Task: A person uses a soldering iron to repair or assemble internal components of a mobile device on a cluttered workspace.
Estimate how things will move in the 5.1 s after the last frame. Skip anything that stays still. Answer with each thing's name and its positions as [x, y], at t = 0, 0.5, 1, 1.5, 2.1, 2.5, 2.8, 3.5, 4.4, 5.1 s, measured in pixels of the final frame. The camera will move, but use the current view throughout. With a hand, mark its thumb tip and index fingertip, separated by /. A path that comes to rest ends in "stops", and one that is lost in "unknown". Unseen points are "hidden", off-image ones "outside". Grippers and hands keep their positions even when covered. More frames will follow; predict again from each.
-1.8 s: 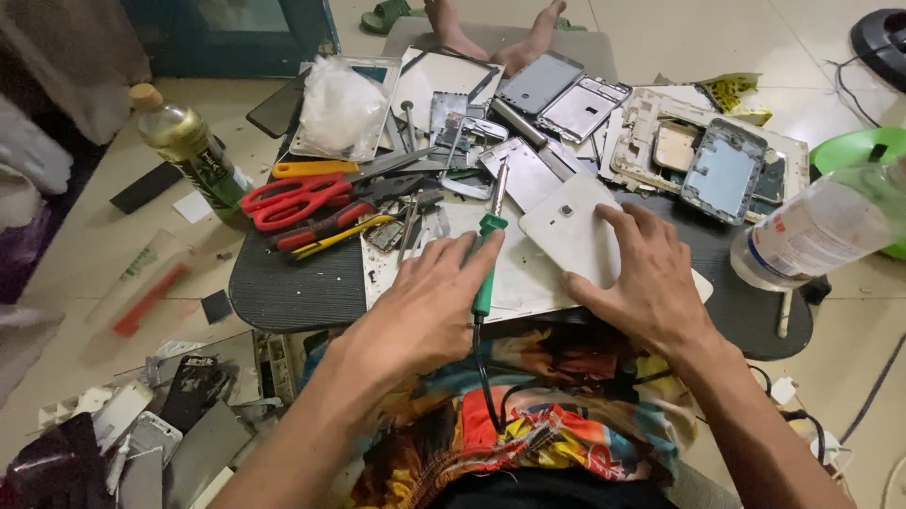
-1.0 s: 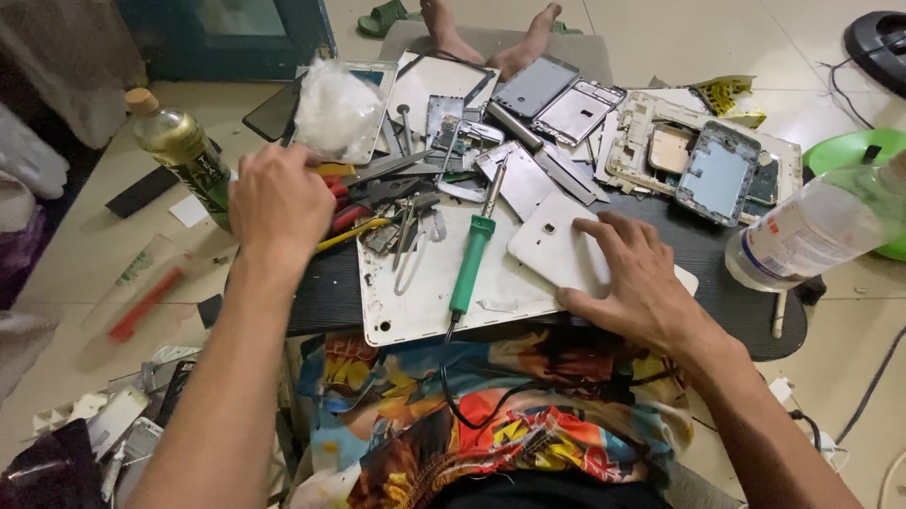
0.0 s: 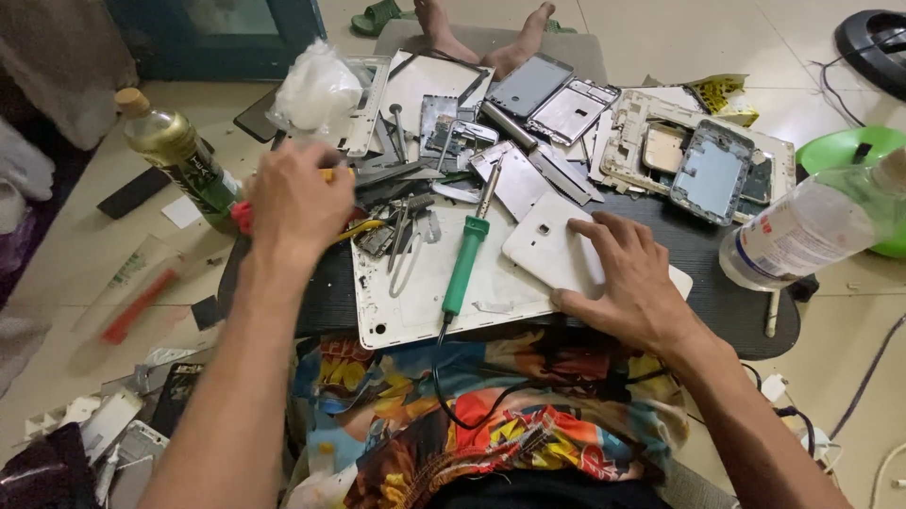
white tablet back cover: [583, 254] [583, 255] [588, 254] [613, 245] [631, 247] [633, 252] [624, 261] [650, 273] [575, 330] [614, 316]
small metal knife: [403, 262] [436, 254] [473, 245] [514, 235] [544, 238] [562, 240] [562, 246] [564, 253] hidden [565, 251]
left hand: [342, 174]/[342, 167] [423, 244]/[408, 250] [424, 248]/[412, 242] [506, 245]/[500, 236] [537, 239]/[523, 273] [555, 238]/[539, 282] [553, 241]/[529, 263] [555, 259]/[541, 276] [592, 242]/[583, 260] [547, 252]/[542, 263]
right hand: [548, 293]/[567, 223] [539, 286]/[567, 223] [545, 296]/[574, 223] [553, 302]/[573, 208] [571, 308]/[578, 213] [586, 314]/[600, 220] [579, 324]/[594, 235] [578, 314]/[632, 225] [618, 268]/[628, 222] [632, 225]/[621, 236]

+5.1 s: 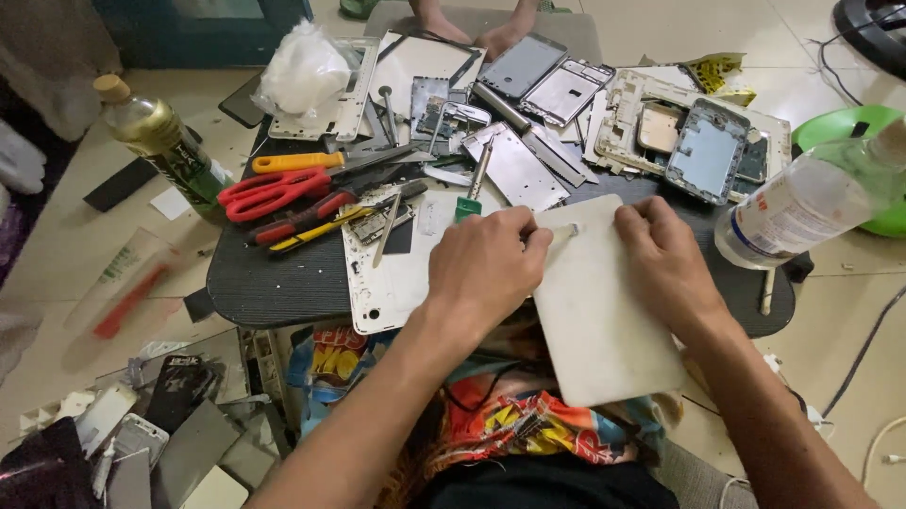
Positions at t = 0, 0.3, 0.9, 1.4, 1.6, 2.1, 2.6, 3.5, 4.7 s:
white tablet back cover: [606, 300] [612, 297] [641, 305] [641, 312] [634, 326] [622, 318] [627, 312] stops
small metal knife: [556, 233] [558, 238] [579, 248] [593, 248] [580, 238] [572, 252] [579, 256] [567, 247] [575, 248]
left hand: [538, 235]/[533, 246] [534, 238]/[523, 250] [557, 218]/[546, 261] [575, 223]/[556, 269] [566, 212]/[541, 260] [566, 226]/[535, 251] [567, 223]/[544, 256] [551, 249]/[538, 273] [565, 250]/[546, 268]
right hand: [624, 207]/[614, 219] [608, 205]/[603, 224] [638, 192]/[633, 236] [615, 208]/[618, 269] [613, 217]/[615, 281] [629, 208]/[617, 255] [639, 202]/[630, 258] [614, 222]/[636, 229] [605, 226]/[620, 228]

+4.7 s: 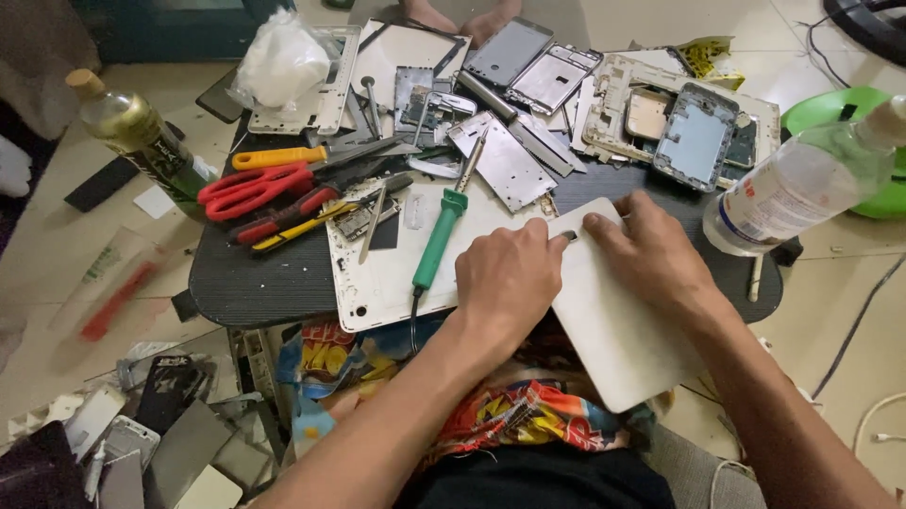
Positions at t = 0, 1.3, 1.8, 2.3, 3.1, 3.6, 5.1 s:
white tablet back cover: [620, 303] [619, 296] [619, 295] [620, 295] [615, 299] [618, 298] [586, 280]
small metal knife: [565, 238] [560, 237] hidden hidden [557, 239] hidden [502, 195]
left hand: [555, 240]/[536, 259] [540, 240]/[525, 268] [544, 239]/[531, 251] [558, 239]/[534, 259] [542, 238]/[520, 256] [556, 235]/[532, 247] [519, 220]/[528, 221]
right hand: [595, 215]/[610, 215] [598, 209]/[613, 209] [593, 215]/[612, 212] [596, 215]/[614, 212] [594, 213]/[609, 214] [596, 215]/[613, 213] [571, 251]/[628, 181]

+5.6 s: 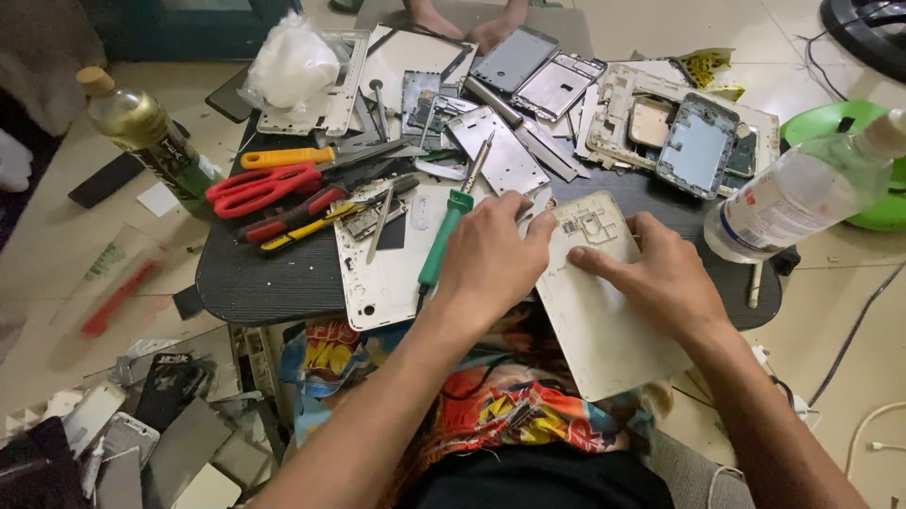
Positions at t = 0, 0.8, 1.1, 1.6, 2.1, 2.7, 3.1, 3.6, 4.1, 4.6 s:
small metal knife: [537, 206] [558, 226] [563, 231] [562, 228] [555, 223] [551, 229] [557, 233] [556, 230] [552, 227] [556, 233]
left hand: [544, 215]/[531, 212] [543, 227]/[524, 246] [550, 237]/[526, 257] [562, 233]/[531, 257] [553, 228]/[525, 254] [544, 234]/[526, 262] [550, 239]/[526, 267] [544, 237]/[526, 264] [547, 238]/[523, 266] [548, 243]/[531, 272]

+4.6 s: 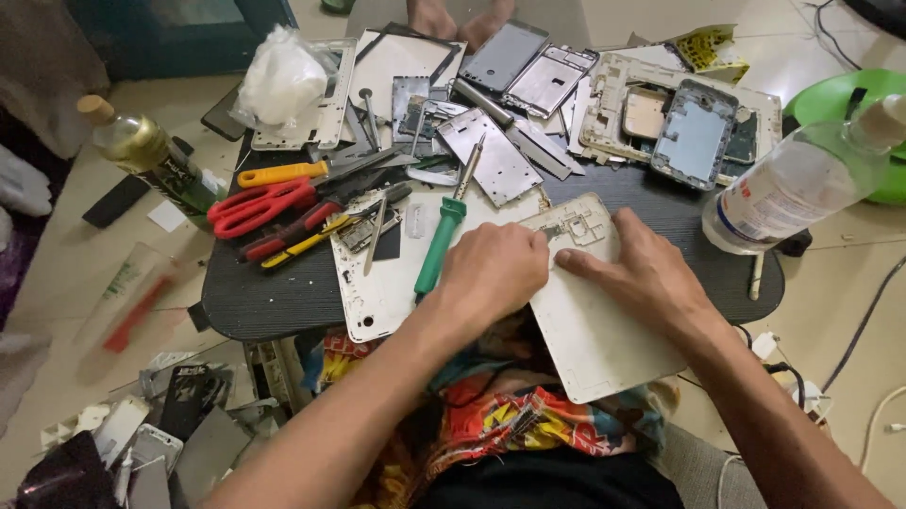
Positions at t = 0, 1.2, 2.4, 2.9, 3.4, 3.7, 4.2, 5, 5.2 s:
white tablet back cover: [604, 297] [599, 290] [594, 288] [610, 291] [610, 287] [622, 288] [615, 283] [634, 276] [636, 288]
small metal knife: [549, 232] hidden hidden [552, 225] [554, 224] [555, 224] [553, 219] [527, 195] [518, 183]
left hand: [540, 244]/[527, 272] [538, 245]/[523, 262] [541, 245]/[530, 260] [539, 241]/[519, 260] [537, 236]/[524, 251] [532, 242]/[519, 258] [545, 226]/[520, 258] [542, 215]/[518, 238] [535, 206]/[508, 211]
right hand: [561, 250]/[602, 240] [564, 239]/[599, 237] [567, 242]/[599, 234] [560, 246]/[596, 239] [565, 240]/[601, 233] [564, 243]/[598, 233] [562, 237]/[594, 227] [571, 240]/[605, 215] [586, 250]/[604, 187]

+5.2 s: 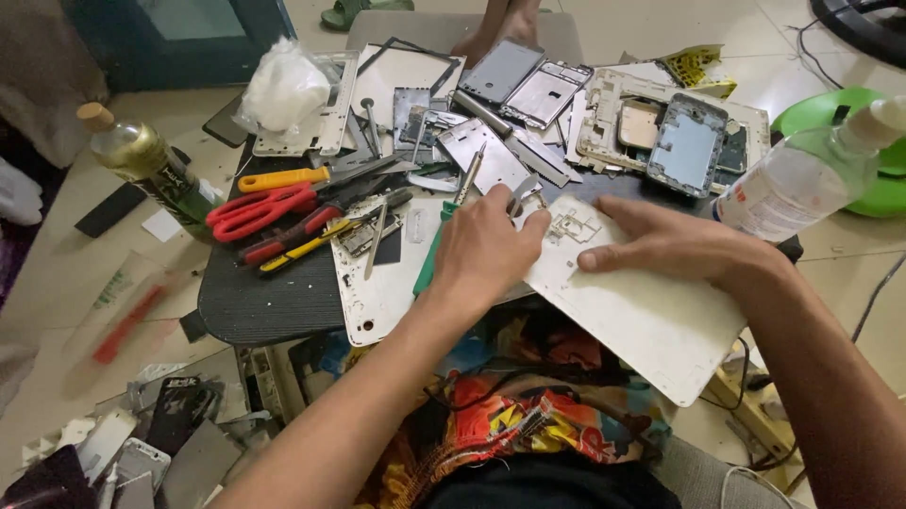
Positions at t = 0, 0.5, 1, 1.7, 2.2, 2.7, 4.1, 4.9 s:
white tablet back cover: [637, 297] [617, 187] [644, 183] [651, 178] [656, 175] [652, 165] [659, 169] [659, 170]
small metal knife: [522, 192] [506, 197] [584, 235] hidden hidden hidden hidden hidden
left hand: [539, 215]/[511, 219] [527, 207]/[530, 222] [552, 238]/[551, 250] [569, 252]/[570, 249] [584, 256]/[569, 254] [584, 274]/[581, 287] [578, 268]/[565, 274] [570, 266]/[567, 276]
right hand: [589, 259]/[606, 198] [638, 197]/[627, 198] [651, 184]/[658, 176] [657, 191]/[687, 168] [656, 191]/[678, 177] [646, 202]/[670, 198] [641, 212]/[686, 205] [640, 211]/[678, 203]

